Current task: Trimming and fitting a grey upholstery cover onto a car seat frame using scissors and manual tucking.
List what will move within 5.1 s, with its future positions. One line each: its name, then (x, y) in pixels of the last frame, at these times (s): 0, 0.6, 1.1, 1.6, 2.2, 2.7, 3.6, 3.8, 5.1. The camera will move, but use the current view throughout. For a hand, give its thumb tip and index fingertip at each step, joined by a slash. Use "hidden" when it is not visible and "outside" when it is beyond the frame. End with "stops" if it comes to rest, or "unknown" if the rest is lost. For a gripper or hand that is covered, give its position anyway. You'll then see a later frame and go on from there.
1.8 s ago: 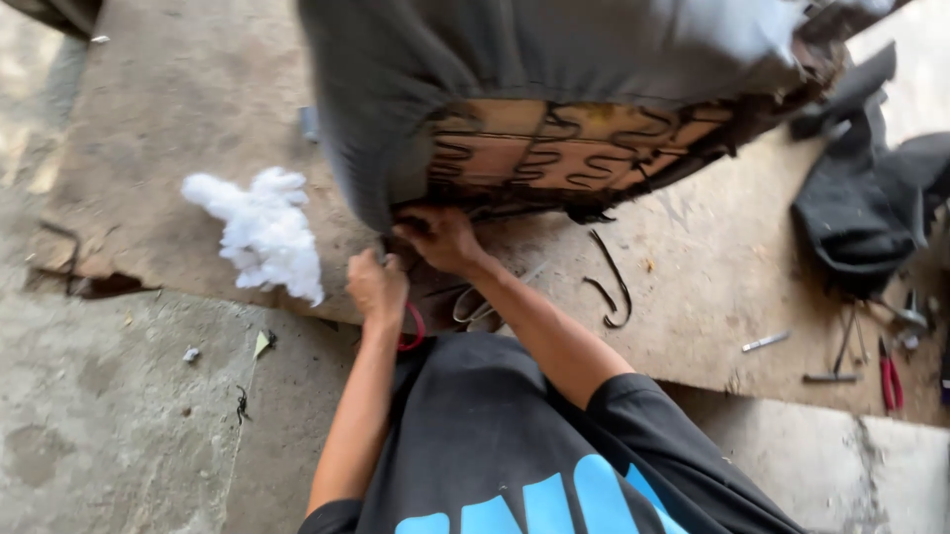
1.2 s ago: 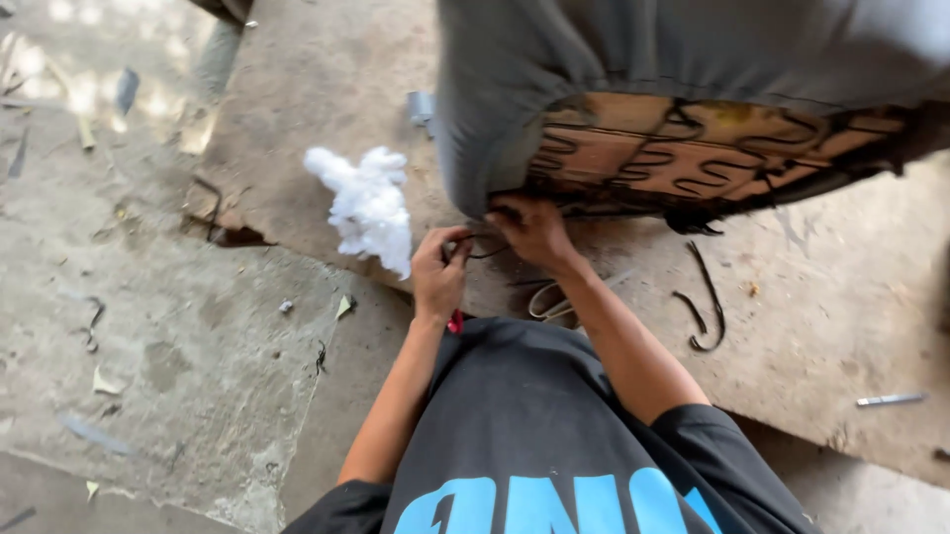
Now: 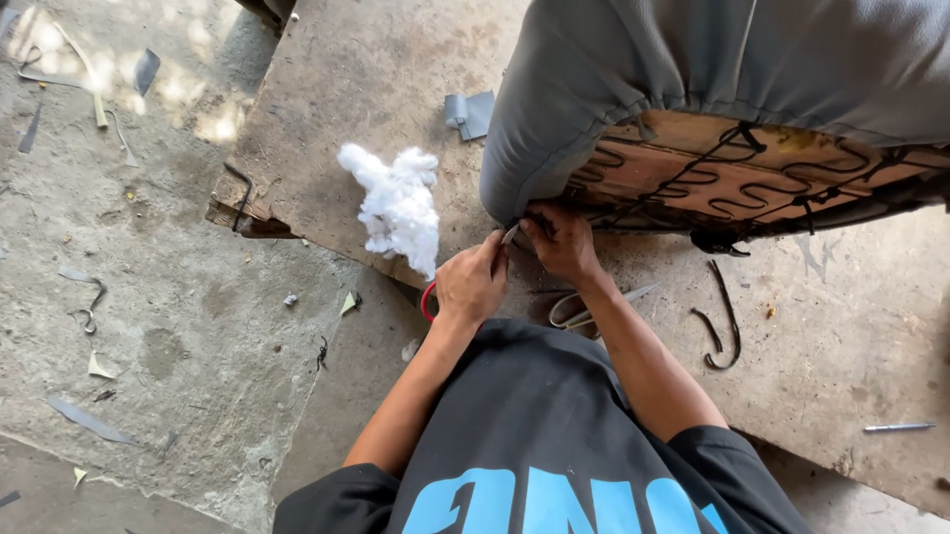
red-handled scissors: (457, 279) (451, 275) (444, 268) (451, 259) (430, 238) (431, 193) stops
car seat with grey cover: (705, 119) (706, 117) (713, 112) (722, 103) (729, 112) (727, 115) (742, 111) (737, 105) (703, 123)
black tying cord: (520, 243) (519, 241) hidden hidden (552, 264) (566, 235) hidden hidden (554, 279)
left hand: (506, 250)/(503, 234) (501, 245)/(501, 226) (507, 238)/(500, 229) (511, 234)/(503, 234) (432, 214)/(420, 193) (562, 218)/(546, 235) (707, 181)/(686, 208) (777, 220)/(738, 246) (549, 368)/(567, 342)
right hand: (524, 217)/(523, 214) (524, 219)/(523, 213) (524, 222)/(525, 212) (535, 220)/(523, 213) (590, 210)/(577, 212) (580, 232)/(570, 227) (627, 242)/(627, 247) (597, 220)/(600, 232) (554, 198)/(566, 197)

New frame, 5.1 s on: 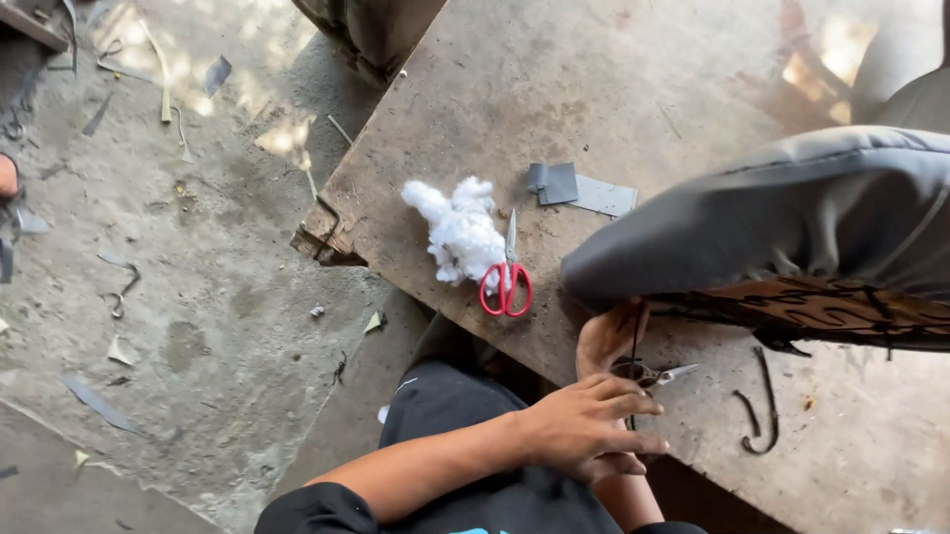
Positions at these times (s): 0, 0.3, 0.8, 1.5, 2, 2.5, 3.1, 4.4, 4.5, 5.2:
car seat with grey cover: (787, 245) (772, 275) (752, 250) (761, 197) (788, 212) (769, 147) (809, 175) (782, 133) (788, 133) (764, 140)
black tying cord: (634, 371) (604, 399) (546, 369) (611, 313) (601, 347) (709, 256) hidden hidden (608, 240) hidden
left hand: (642, 469)/(663, 448) (545, 277)/(553, 244) (558, 269)/(589, 219) (591, 320)/(593, 287) (633, 345)/(633, 343) (705, 259)/(682, 259) (719, 308)/(698, 305) (604, 287)/(600, 274) (573, 309)/(568, 298) (621, 247)/(634, 246)
right hand: (630, 285)/(638, 283) (637, 322)/(646, 316) (604, 289)/(603, 290) (606, 269)/(607, 275) (611, 286)/(617, 278) (597, 232)/(589, 236) (588, 228)/(586, 228) (587, 220)/(584, 216) (592, 225)/(595, 220) (582, 220)/(575, 215)

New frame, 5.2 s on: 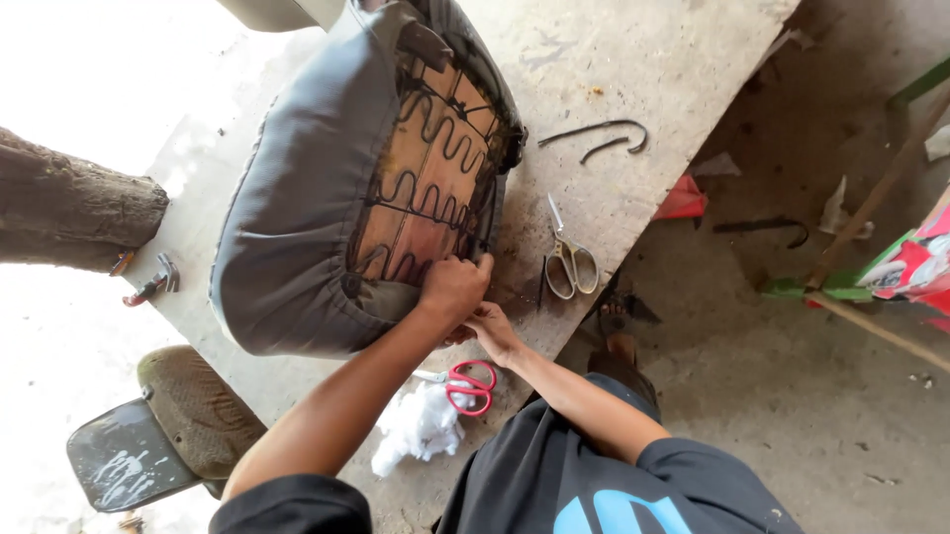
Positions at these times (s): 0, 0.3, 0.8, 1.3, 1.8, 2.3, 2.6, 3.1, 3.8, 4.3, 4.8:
red-handled scissors: (459, 383) (459, 383) (459, 383) (459, 383) (452, 375) (462, 394) (463, 429) (457, 347) (472, 360) (450, 387) (422, 404)
black tying cord: hidden hidden hidden (467, 345) (493, 333) (472, 304) (467, 305) (475, 310) (525, 294) hidden hidden
left hand: (476, 278)/(476, 265) (476, 293)/(465, 286) (502, 299)/(493, 304) (495, 394)/(503, 380) (483, 397)/(472, 387) (486, 408)/(478, 410) (486, 438)/(480, 433) (476, 365)/(460, 365) (470, 391)/(463, 385) (487, 363)/(478, 352) (450, 369)/(454, 362)
right hand: (450, 312)/(447, 317) (453, 314)/(449, 317) (456, 318)/(448, 309) (452, 302)/(454, 309) (463, 320)/(464, 319) (476, 302)/(490, 315) (471, 305)/(507, 305) (482, 311)/(507, 328) (516, 321)/(520, 326) (366, 326)/(366, 320) (381, 306)/(386, 312)

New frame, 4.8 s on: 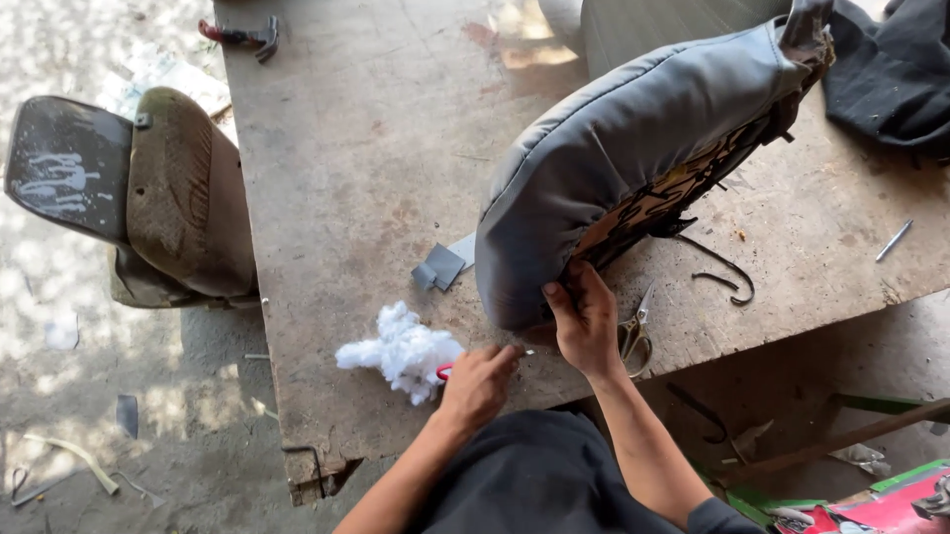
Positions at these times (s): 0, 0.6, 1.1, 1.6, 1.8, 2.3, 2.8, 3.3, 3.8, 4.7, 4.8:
red-handled scissors: (463, 368) (458, 380) (473, 378) (486, 391) (498, 372) (528, 356) (505, 328) (503, 369) (482, 358) (458, 366) (444, 383)
car seat with grey cover: (638, 171) (639, 164) (636, 157) (638, 156) (640, 157) (628, 163) (632, 156) (639, 150) (638, 149) (639, 160) (631, 158)
left hand: (515, 361)/(517, 356) (527, 328)/(523, 305) (538, 311)/(525, 295) (530, 357)/(520, 335) (545, 346)/(524, 324) (548, 336)/(555, 317) (547, 288)/(544, 289) (535, 349)/(527, 327) (529, 313)/(523, 297) (529, 323)/(525, 321) (527, 350)/(520, 295)
right hand: (556, 279)/(552, 286) (557, 285)/(550, 281) (554, 288)/(552, 286) (557, 293)/(558, 281) (555, 301)/(558, 286) (560, 315)/(562, 287) (554, 285)/(557, 270) (551, 286)/(558, 280) (554, 291)/(557, 286) (572, 279)/(559, 285) (563, 287)/(555, 284)

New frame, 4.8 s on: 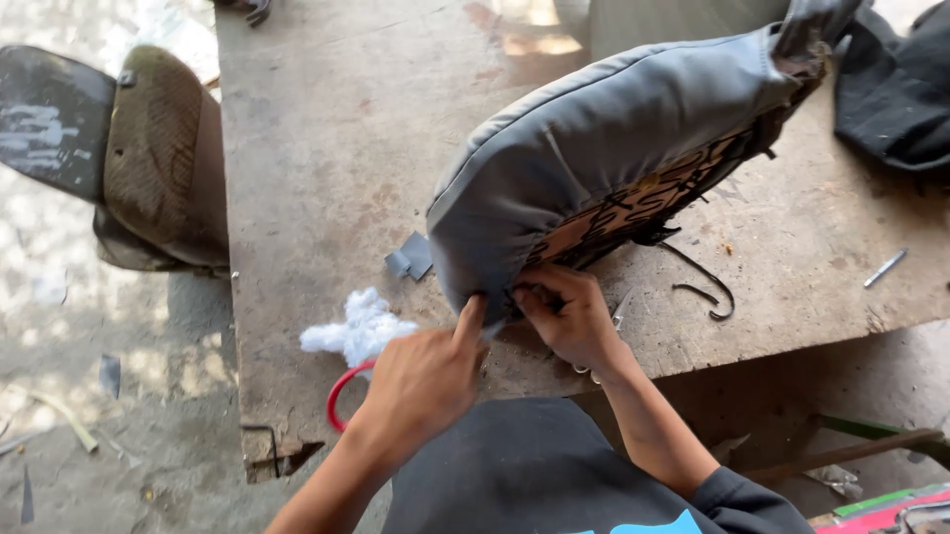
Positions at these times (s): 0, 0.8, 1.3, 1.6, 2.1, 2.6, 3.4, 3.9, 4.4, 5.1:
red-handled scissors: (389, 380) (402, 376) (398, 362) stops
car seat with grey cover: (606, 163) (594, 171) (586, 184) (591, 173) (581, 176) (595, 168) (614, 160) stops
black tying cord: hidden hidden hidden hidden hidden (526, 307) (524, 296) hidden hidden (506, 314)
left hand: (478, 353)/(478, 296) (402, 335)/(384, 305) (493, 347)/(503, 327) (511, 304)/(535, 297) (497, 317)/(511, 322) (514, 307)/(528, 312) (523, 313)/(534, 303) (507, 317)/(526, 303) (508, 313)/(525, 291) (505, 332)/(499, 342)
right hand: (520, 292)/(513, 288) (514, 279)/(521, 276) (524, 301)/(515, 309) (526, 303)/(524, 297) (508, 293)/(511, 295) (528, 304)/(525, 315) (529, 308)/(522, 308) (547, 307)/(537, 298) (541, 302)/(532, 298) (512, 314)/(495, 320)

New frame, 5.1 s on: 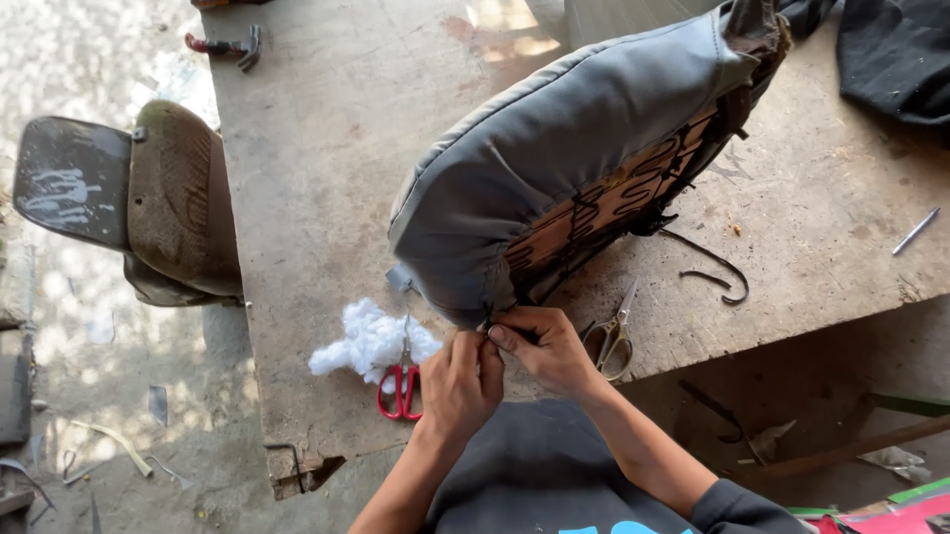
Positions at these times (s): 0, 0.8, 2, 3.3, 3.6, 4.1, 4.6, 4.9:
car seat with grey cover: (579, 163) (579, 170) (550, 179) (572, 171) (578, 170) (579, 165) (569, 170) (568, 175)
black tying cord: (488, 323) (487, 327) (480, 314) (500, 319) (499, 323) (500, 349) (491, 330) (496, 328)
left hand: (490, 341)/(485, 351) (484, 340)/(486, 357) (467, 322)/(470, 326) (487, 332)/(500, 326) (486, 331)/(490, 332) (526, 380)/(492, 389) (551, 390)/(508, 400) (565, 392)/(527, 401)
right hand: (491, 324)/(476, 331) (491, 355)/(493, 363) (499, 324)/(487, 312) (511, 339)/(502, 333) (514, 330)/(509, 327) (509, 335)/(500, 312) (507, 345)/(495, 329) (511, 351)/(499, 334)

